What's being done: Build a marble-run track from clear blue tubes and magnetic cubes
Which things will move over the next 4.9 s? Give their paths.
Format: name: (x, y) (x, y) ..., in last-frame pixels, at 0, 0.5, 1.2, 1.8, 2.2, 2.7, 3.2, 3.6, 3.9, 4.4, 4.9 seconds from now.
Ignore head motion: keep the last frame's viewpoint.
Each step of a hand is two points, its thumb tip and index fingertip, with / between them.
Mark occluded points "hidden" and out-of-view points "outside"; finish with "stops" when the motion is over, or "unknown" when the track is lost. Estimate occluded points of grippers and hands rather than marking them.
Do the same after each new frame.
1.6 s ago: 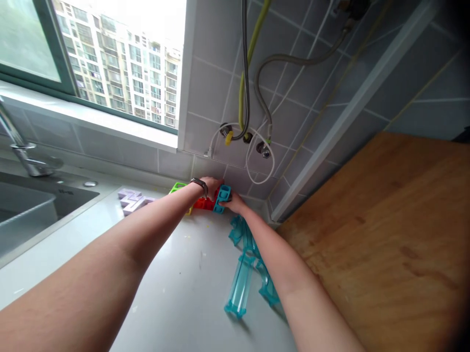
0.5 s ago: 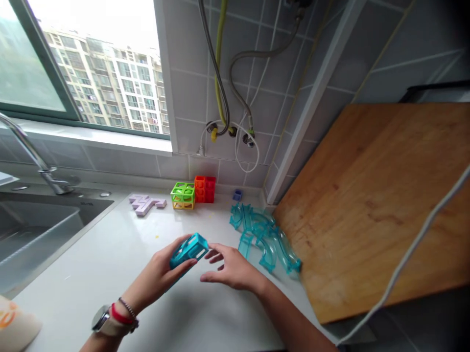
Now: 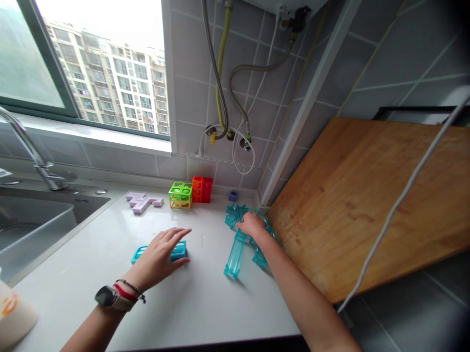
teal double magnetic cube block: (143, 254) (153, 254) (153, 254) (153, 254) (153, 254) (153, 254) (153, 254) (163, 258) (151, 271) (144, 273) (139, 270)
teal single magnetic cube: (178, 250) (179, 250) (179, 250) (179, 250) (179, 250) (179, 250) (179, 250) (177, 256) (170, 273) (171, 274) (174, 276)
clear blue straight tube half: hidden (247, 217) (212, 283) (218, 277) (201, 277) (206, 278) (204, 286) (204, 278) (193, 278) (192, 275) (191, 274)
clear blue straight tube half: hidden hidden (203, 284) (188, 272) (193, 275) (200, 276) (199, 283) (202, 281) (191, 281) (190, 278) (194, 255)
left hand: (187, 256)/(193, 232) (240, 222)/(238, 221) (210, 304)/(209, 277) (194, 268)/(197, 259) (193, 273)/(194, 259) (201, 274)/(204, 262) (191, 285)/(199, 267) (177, 263)/(183, 249) (168, 281)/(178, 264) (173, 282)/(181, 265) (181, 285)/(186, 266)
right hand: (239, 225)/(242, 225) (252, 216)/(253, 222) (217, 282)/(212, 274) (215, 256)/(212, 251) (200, 267)/(199, 252) (208, 265)/(200, 256) (197, 282)/(195, 265) (195, 285)/(198, 267) (186, 288)/(188, 270) (183, 286)/(185, 274) (182, 288)/(184, 275)

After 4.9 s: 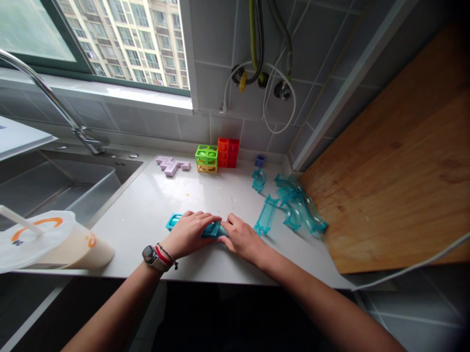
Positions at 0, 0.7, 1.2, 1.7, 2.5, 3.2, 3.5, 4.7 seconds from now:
teal double magnetic cube block: (180, 223) (198, 216) (205, 217) (199, 221) (166, 221) stops
teal single magnetic cube: (211, 230) (211, 203) (214, 199) (214, 202) (206, 217) (193, 224) stops
purple-blue magnetic cube: (259, 161) (259, 161) (259, 161) (259, 161) (259, 161) (259, 161) (259, 159) (262, 251)
clear blue straight tube half: (225, 230) (233, 190) (229, 178) (233, 183) (232, 216) (225, 220) (221, 219) (227, 238)
clear blue straight tube half: (227, 214) (231, 187) (226, 176) (231, 180) (231, 213) (224, 218) (221, 217) (227, 236)
left hand: (217, 238)/(220, 222) (218, 214)/(215, 195) (220, 210)/(215, 185) (222, 211)/(220, 194) (223, 228)/(221, 214) (240, 227)/(244, 204) (247, 226)/(248, 200) (233, 249)/(241, 235)
right hand: (219, 240)/(219, 230) (226, 216)/(229, 201) (223, 202)/(219, 196) (221, 206)/(222, 203) (242, 225)/(243, 203) (273, 161)/(270, 159) (261, 160)/(261, 153) (263, 262)/(266, 242)

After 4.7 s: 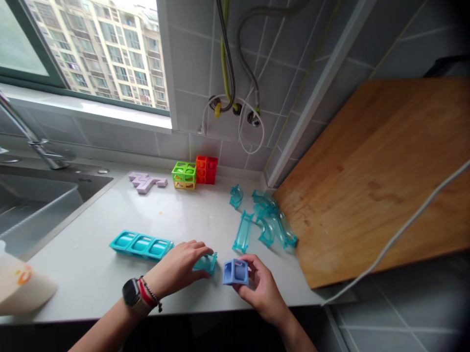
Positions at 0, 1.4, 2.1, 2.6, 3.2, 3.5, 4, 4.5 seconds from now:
teal double magnetic cube block: (131, 243) (131, 243) (140, 249) (148, 262) (147, 267) (147, 263) (137, 252) (169, 223)
teal single magnetic cube: (161, 249) (161, 249) (163, 255) (170, 263) (170, 264) (172, 262) (179, 266) (190, 269)
purple-blue magnetic cube: (236, 273) (227, 273) (226, 275) (236, 270) (236, 266) (236, 266) (244, 271) (256, 275)
clear blue straight tube half: (198, 261) (205, 270) (193, 270) (200, 273) (202, 270) (202, 268) (210, 272) (224, 276)
clear blue straight tube half: (198, 259) (206, 269) (191, 269) (196, 273) hidden hidden hidden hidden
left hand: (206, 273)/(214, 256) (209, 286)/(219, 260) (157, 262)/(168, 243) (156, 273)/(171, 249) (159, 274)/(170, 253) (155, 273)/(162, 252) (150, 260)/(154, 239) (177, 228)/(178, 209)
right hand: (234, 286)/(238, 262) (222, 289)/(227, 256) (219, 289)/(216, 256) (231, 282)/(224, 256) (169, 281)/(172, 256) (172, 277)/(175, 257) (179, 279)/(181, 258) (189, 286)/(193, 255)

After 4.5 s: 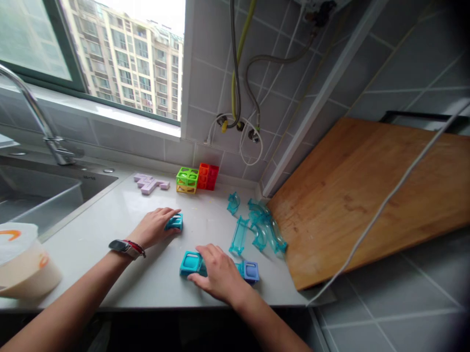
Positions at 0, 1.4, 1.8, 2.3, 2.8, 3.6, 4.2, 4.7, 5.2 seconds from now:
purple-blue magnetic cube: (250, 272) (248, 271) (248, 271) (248, 271) (248, 271) hidden hidden (243, 280) (252, 281)
clear blue curved tube half: hidden (257, 218) (208, 228) (200, 223) (174, 234) (181, 238) (160, 242) (168, 259) (172, 262)
clear blue curved tube half: hidden (252, 214) (192, 228) (168, 236) (155, 234) (150, 253) (118, 254) stops
left hand: (179, 228)/(180, 210) (188, 219)/(190, 216) (204, 231)/(202, 224) (171, 222)/(180, 225) (160, 229)/(169, 223) (158, 231)/(152, 220) (149, 244)/(156, 237) (163, 255)/(173, 249) (172, 256)/(181, 253)
right hand: (191, 279)/(195, 251) (260, 216)/(260, 212) (210, 234)/(213, 222) (192, 228)/(195, 222) (167, 241)/(171, 221) (171, 228)/(179, 231) (177, 261)/(184, 237) (196, 275)/(190, 252) (199, 270)/(192, 253)

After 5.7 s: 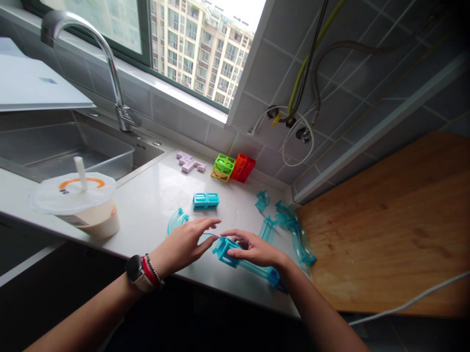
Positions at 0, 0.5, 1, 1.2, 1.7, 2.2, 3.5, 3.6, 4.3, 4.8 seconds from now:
teal single magnetic cube: (229, 252) (230, 245) (231, 242) stops
purple-blue magnetic cube: (281, 284) (275, 275) hidden hidden hidden (284, 266) stops
clear blue straight tube half: (256, 269) (256, 262) (254, 260) (268, 260) stops
clear blue curved tube half: (208, 240) (203, 240) (203, 240) (203, 240) (203, 240) (213, 242) (217, 240) (217, 240) (219, 240) (215, 238)
clear blue curved tube half: (175, 222) (176, 230) (176, 219) (185, 212) (214, 230) (216, 235) stops
left hand: (217, 238)/(222, 223) (166, 226)/(190, 220) (172, 222)/(185, 215) (182, 222)/(190, 205) (217, 229)/(221, 221) (216, 240)/(220, 231) (219, 241)/(224, 237) (219, 241)/(223, 238) (221, 241)/(223, 242) (215, 247)/(222, 230)
right hand: (229, 255)/(221, 237) (228, 246)/(224, 235) (230, 239)/(226, 228) (232, 238)/(229, 222) (223, 239)/(221, 218) (222, 252)/(224, 222) (225, 249)/(226, 233) stops

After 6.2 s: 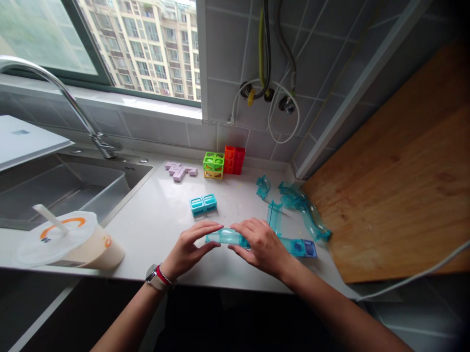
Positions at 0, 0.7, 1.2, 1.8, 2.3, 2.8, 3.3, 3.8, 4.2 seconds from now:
teal double magnetic cube block: (203, 204) (203, 204) (203, 204) (208, 206) (217, 224) (215, 225) (217, 225) (215, 226) (205, 232)
teal single magnetic cube: (246, 240) (258, 232) (262, 232) (269, 222) (266, 212) (260, 212) (261, 211) (258, 212) (250, 210)
purple-blue magnetic cube: (309, 248) (310, 245) (319, 250) (322, 250) (311, 249) (308, 245) (312, 241) (305, 240) (304, 238)
clear blue straight tube half: (286, 245) (283, 240) (289, 242) (294, 238) (288, 230) (284, 228) (286, 226) (283, 227) (277, 226)
clear blue straight tube half: (286, 242) (283, 237) (289, 239) (295, 235) (288, 227) (284, 225) (286, 223) (285, 224) (279, 224)
clear blue curved tube half: (224, 237) (229, 230) (233, 229) (239, 215) (240, 203) (235, 205) (238, 204) (235, 204) (228, 204)
clear blue curved tube half: (224, 234) (229, 227) (233, 226) (239, 212) (240, 200) (235, 202) (238, 201) (235, 201) (228, 201)
left hand: (217, 245)/(222, 225) (220, 244)/(220, 213) (218, 236)/(219, 209) (214, 213)/(215, 197) (225, 222)/(224, 207) (221, 221)/(221, 209) (224, 215)/(224, 206) (221, 214)/(220, 207) (217, 212)/(216, 210)
right hand: (231, 248)/(230, 230) (216, 260)/(218, 247) (223, 241)/(223, 228) (229, 225)/(228, 218) (233, 210)/(229, 212) (227, 213)/(224, 213) (234, 226)/(231, 217) (307, 249)/(317, 232) (303, 240)/(301, 229)

